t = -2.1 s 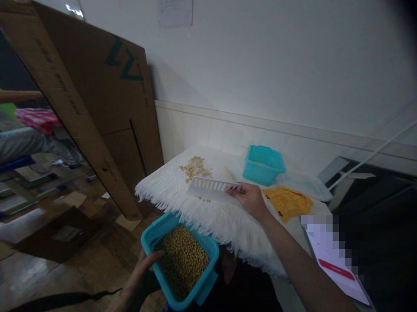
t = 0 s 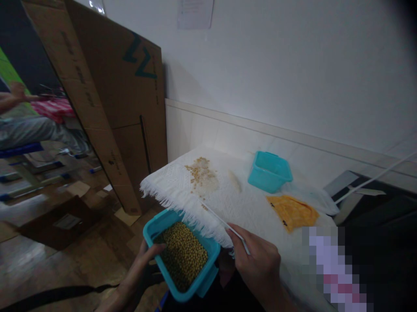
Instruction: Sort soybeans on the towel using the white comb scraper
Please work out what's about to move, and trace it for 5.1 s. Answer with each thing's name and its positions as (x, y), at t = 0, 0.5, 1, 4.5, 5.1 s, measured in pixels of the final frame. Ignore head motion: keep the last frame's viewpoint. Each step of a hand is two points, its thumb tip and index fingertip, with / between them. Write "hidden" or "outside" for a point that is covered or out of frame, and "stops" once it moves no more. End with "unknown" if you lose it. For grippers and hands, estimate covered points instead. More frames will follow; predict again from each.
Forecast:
white comb scraper: (225, 225) (217, 215) (215, 206) (240, 190) (208, 192)
teal tub of soybeans: (182, 254) (180, 252) (179, 251) (173, 243) (172, 244)
left hand: (166, 240)/(159, 230) (163, 238)/(160, 231) (163, 238)/(159, 231) (160, 234)/(154, 228) (159, 232)/(154, 227)
right hand: (237, 228)/(223, 227) (232, 223)/(224, 224) (227, 210)/(223, 212) (246, 186)/(249, 190) (215, 189)/(216, 192)

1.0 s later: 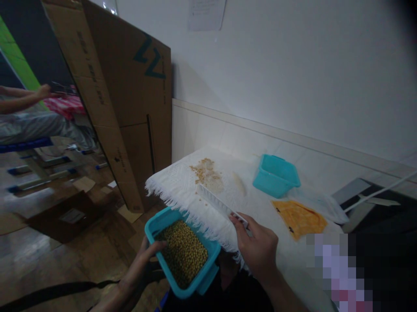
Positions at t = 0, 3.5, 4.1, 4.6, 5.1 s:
white comb scraper: (222, 209) (246, 193) (213, 194) (248, 191) (242, 188)
teal tub of soybeans: (182, 252) (176, 243) stops
right hand: (234, 214)/(229, 215) (253, 190)/(255, 193) (221, 191)/(222, 194) (254, 188)/(256, 190) (250, 187)/(252, 191)

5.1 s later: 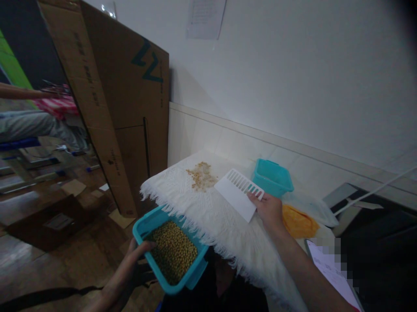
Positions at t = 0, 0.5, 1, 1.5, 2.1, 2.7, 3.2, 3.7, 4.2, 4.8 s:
white comb scraper: (238, 193) (233, 189) (246, 191) (230, 187) (231, 193) (232, 202) (226, 204) (226, 205) (225, 204) (225, 210)
right hand: (246, 192)/(248, 196) (239, 187)/(240, 192) (252, 189)/(254, 191) (236, 186)/(238, 193) (237, 194)/(238, 202) (240, 205)/(241, 215) (236, 209)/(236, 218) (235, 209)/(235, 218) (234, 208)/(234, 216) (236, 212)/(236, 216)

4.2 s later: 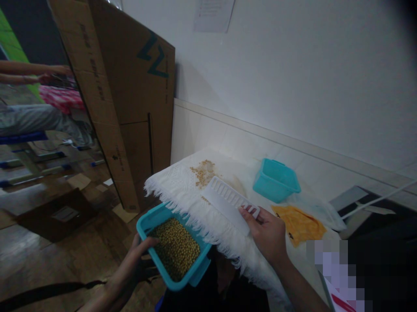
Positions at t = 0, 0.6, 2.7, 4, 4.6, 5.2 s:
white comb scraper: (230, 203) (230, 209) (221, 192) (218, 196) (211, 199) (209, 205)
right hand: (240, 208)/(239, 215) (242, 212)/(241, 216) (230, 197)/(229, 200) (227, 202)/(225, 202) (222, 204)/(221, 207) (221, 211)/(218, 214)

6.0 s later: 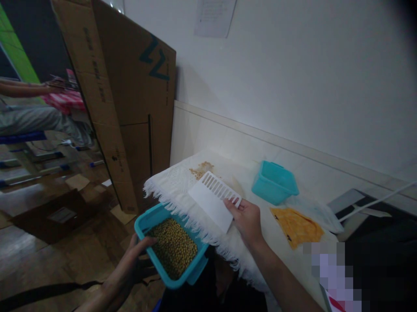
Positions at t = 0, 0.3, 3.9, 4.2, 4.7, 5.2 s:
white comb scraper: (214, 199) (234, 198) (214, 189) (211, 192) (210, 194) (209, 198)
right hand: (223, 198)/(222, 201) (240, 196)/(242, 201) (222, 194)/(222, 195) (221, 196)/(220, 197) (219, 197)/(219, 197) (219, 200)/(220, 200)

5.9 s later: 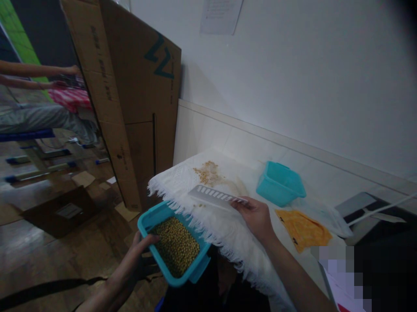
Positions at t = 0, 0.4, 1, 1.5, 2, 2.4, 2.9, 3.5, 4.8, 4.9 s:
white comb scraper: (216, 198) (229, 213) (220, 189) (213, 183) (208, 186) (207, 186) (202, 189) (199, 194) (191, 185) (189, 189)
teal tub of soybeans: (175, 244) (174, 244) (171, 240) (170, 239) (170, 239) (170, 239) (168, 237) (166, 234) (162, 231) (162, 230)
left hand: (162, 232)/(155, 228) (162, 231)/(157, 227) (160, 229)/(154, 225) (159, 230)/(153, 226) (158, 228)/(152, 225) (158, 228)/(152, 225) (157, 227)/(151, 224) (154, 224)/(148, 222) (153, 222)/(145, 221) (152, 223)/(145, 221)
right hand: (229, 200)/(229, 203) (238, 221)/(236, 226) (228, 196)/(228, 204) (220, 188)/(220, 195) (215, 187)/(216, 197) (214, 189)/(217, 199) (211, 192)/(212, 203) (210, 201)/(206, 203) (199, 192)/(197, 198) (198, 195)/(195, 200)

